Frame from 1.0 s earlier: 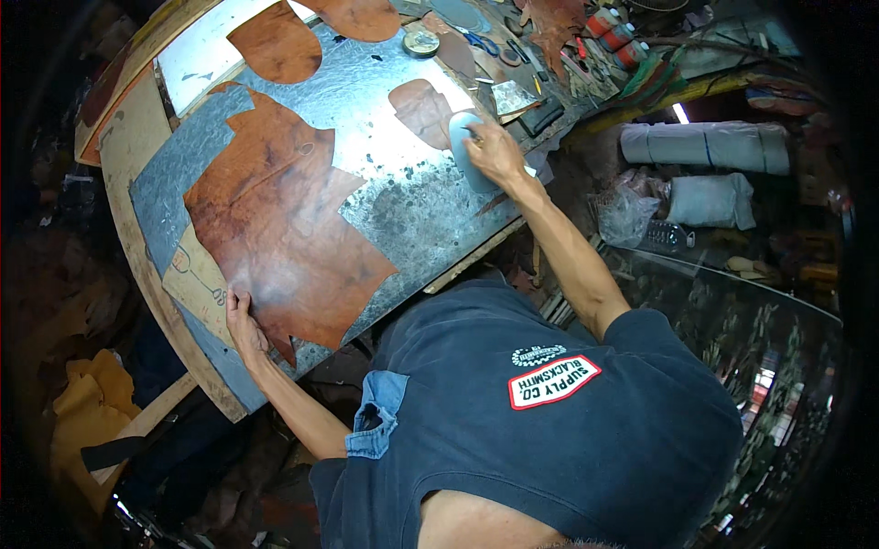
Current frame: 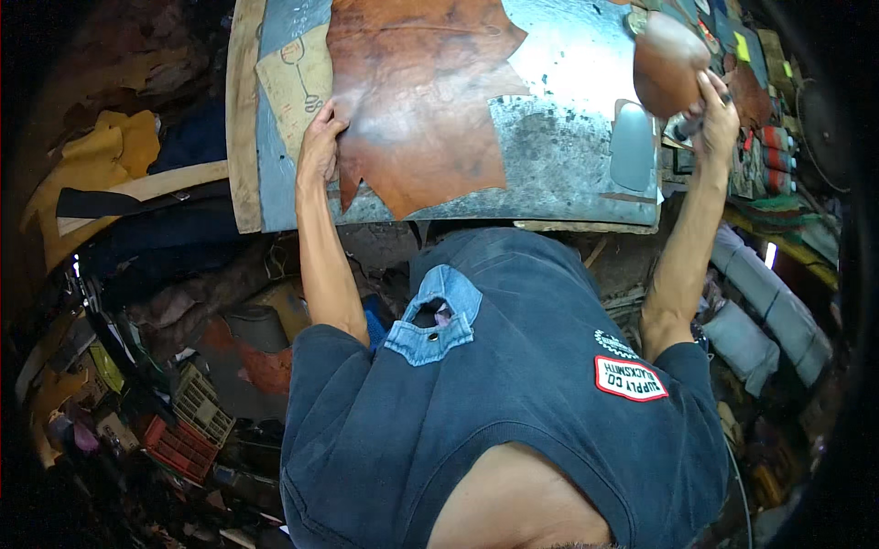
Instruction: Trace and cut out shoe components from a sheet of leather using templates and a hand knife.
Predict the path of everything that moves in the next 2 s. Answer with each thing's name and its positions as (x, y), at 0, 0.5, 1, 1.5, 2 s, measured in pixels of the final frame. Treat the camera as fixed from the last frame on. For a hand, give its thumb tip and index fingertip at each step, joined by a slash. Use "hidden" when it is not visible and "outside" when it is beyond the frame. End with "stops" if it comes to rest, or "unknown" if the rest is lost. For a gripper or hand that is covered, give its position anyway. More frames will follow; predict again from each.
large brown leather sheet: (419, 96) (418, 87) (423, 13) outside (755, 39)
small rounded brown leather piece: (669, 65) (634, 131) stops
dark-handled hand knife: (685, 125) (611, 202) (582, 181) (571, 184) (592, 196)
left hand: (345, 118)/(342, 95) (358, 111)/(356, 86) (294, 68)/(306, 38) unknown
right hand: (696, 76)/(694, 70) (615, 155)/(613, 147) (579, 135)/(575, 127) (565, 135)/(555, 129) (585, 149)/(568, 146)

